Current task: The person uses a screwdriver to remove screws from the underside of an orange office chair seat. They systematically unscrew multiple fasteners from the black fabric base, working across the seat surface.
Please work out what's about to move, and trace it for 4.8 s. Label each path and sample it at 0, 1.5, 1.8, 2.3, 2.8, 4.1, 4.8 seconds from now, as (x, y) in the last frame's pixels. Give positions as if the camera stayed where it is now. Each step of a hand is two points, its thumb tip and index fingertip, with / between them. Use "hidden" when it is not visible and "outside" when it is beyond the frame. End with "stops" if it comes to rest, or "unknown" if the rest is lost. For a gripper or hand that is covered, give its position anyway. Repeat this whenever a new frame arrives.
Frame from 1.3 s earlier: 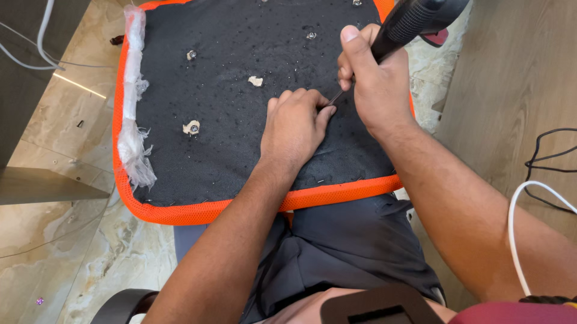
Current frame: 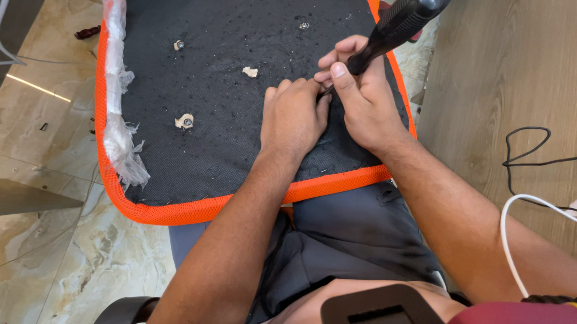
black-handled screwdriver: (371, 50) (281, 84) (267, 92) (235, 64) (218, 53) (207, 50) (214, 57)
orange chair seat with black fabric underside: (248, 90) (299, 74) (273, 82) stops
left hand: (328, 99)/(323, 95) (252, 120)/(229, 92) (217, 119)/(210, 111) (219, 113)/(211, 114) stops
right hand: (337, 69)/(341, 48) (233, 86)/(230, 99) (212, 101)/(221, 97) (200, 90)/(214, 72) (203, 67)/(203, 57) (196, 80)/(208, 58) (197, 82)/(199, 57)

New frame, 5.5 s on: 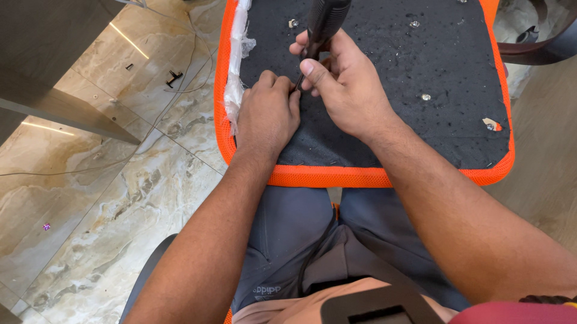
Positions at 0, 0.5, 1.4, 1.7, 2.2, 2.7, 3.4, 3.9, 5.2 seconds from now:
black-handled screwdriver: (318, 36) (319, 34) (318, 35) (324, 36) (322, 37) (319, 37) (333, 34) (332, 40) (411, 56)
right hand: (303, 64)/(301, 40) (309, 54)/(307, 28) (306, 57)/(302, 32) (310, 58)/(311, 29) (307, 57)/(304, 32) (306, 63)/(303, 37) (312, 60)/(320, 37) (312, 63)/(316, 39) (390, 54)/(383, 60)

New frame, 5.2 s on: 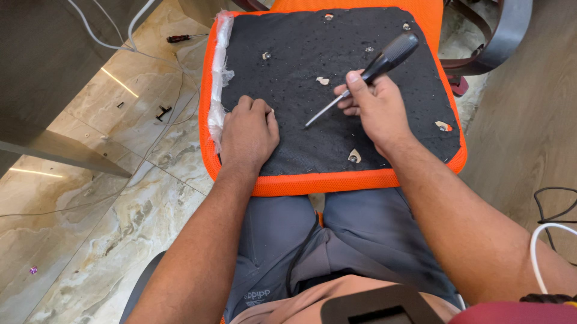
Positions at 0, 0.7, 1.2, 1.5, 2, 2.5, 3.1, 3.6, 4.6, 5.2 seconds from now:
black-handled screwdriver: (371, 74) (459, 82) (465, 100) (462, 106) (452, 122) (467, 74) (440, 63) (422, 64) (420, 76) (422, 79)
orange chair seat with black fabric underside: (329, 95) (316, 98) (295, 96) (293, 95) (295, 94) (295, 96) (292, 94) (293, 94) stops
left hand: (270, 114)/(266, 113) (344, 130)/(331, 107) (399, 125)/(397, 119) (391, 126)/(390, 123) (401, 152)/(403, 141) (402, 144)/(385, 137) (393, 147)/(381, 139) stops
right hand: (353, 74)/(349, 79) (447, 76)/(438, 78) (462, 90)/(447, 98) (455, 94)/(442, 100) (439, 113)/(427, 115) (456, 65)/(447, 69) (429, 74)/(415, 58) (421, 81)/(407, 55) (421, 92)/(399, 77) (423, 99)/(402, 81)

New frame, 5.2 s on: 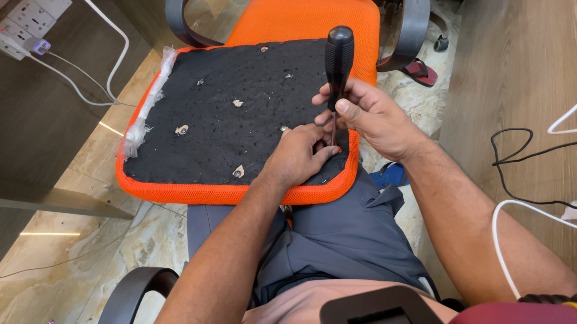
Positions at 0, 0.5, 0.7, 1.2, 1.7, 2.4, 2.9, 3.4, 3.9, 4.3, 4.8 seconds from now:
black-handled screwdriver: (337, 86) (342, 84) (342, 86) (337, 88) (347, 84) (346, 85) (350, 83) (341, 82) (362, 82) (356, 84) (355, 82)
right hand: (339, 103)/(324, 91) (343, 100)/(326, 86) (344, 102)/(325, 88) (338, 105)/(322, 92) (338, 104)/(337, 85) (347, 102)/(328, 85) (344, 100)/(338, 86) (339, 101)/(327, 85) (351, 98)/(354, 73) (354, 99)/(338, 74) (351, 95)/(337, 75)

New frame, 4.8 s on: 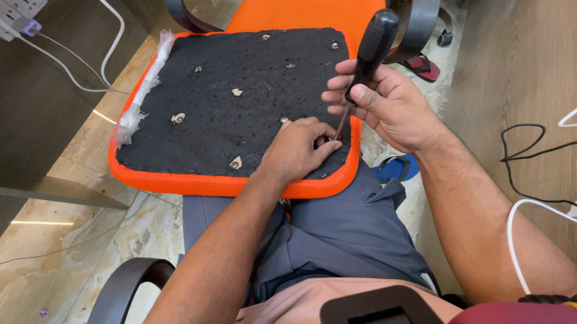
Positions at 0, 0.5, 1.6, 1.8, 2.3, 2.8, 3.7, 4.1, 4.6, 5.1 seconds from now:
black-handled screwdriver: (362, 76) (358, 73) (349, 74) (352, 75) (366, 70) (367, 70) (360, 71) (361, 72) (376, 74) (353, 74)
orange chair seat with black fabric underside: (240, 106) (239, 106) (234, 106) (231, 108) (227, 106) (223, 105) (225, 104) (229, 104) stops
left hand: (339, 147)/(335, 141) (340, 146)/(333, 138) (340, 142)/(334, 138) (340, 141)/(331, 137) (336, 132)/(333, 131) (338, 132)/(331, 132) stops
right hand: (357, 89)/(343, 68) (352, 96)/(338, 79) (356, 92)/(338, 71) (347, 94)/(340, 78) (351, 88)/(354, 63) (357, 81)/(354, 69) (342, 89)/(346, 76) (329, 66)/(355, 86) (355, 51)/(358, 76) (317, 75)/(342, 94)

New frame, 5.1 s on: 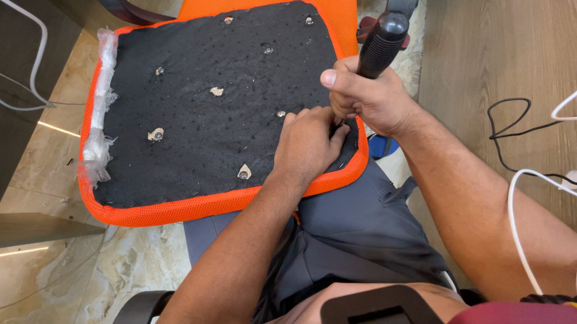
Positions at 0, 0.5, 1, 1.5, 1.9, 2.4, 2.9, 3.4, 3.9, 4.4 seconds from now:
black-handled screwdriver: (367, 71) (377, 71) (373, 60) (384, 53) (376, 62) (387, 56) (375, 61) (373, 69) (377, 61) (369, 70)
right hand: (326, 75)/(354, 93) (349, 51)/(354, 78) (344, 52)/(364, 70) (355, 31)/(370, 47) (365, 33)/(368, 49) (375, 9)/(386, 39) (362, 43)/(367, 57) (344, 39)/(355, 54) (361, 38)/(369, 55) (337, 49)/(355, 70)

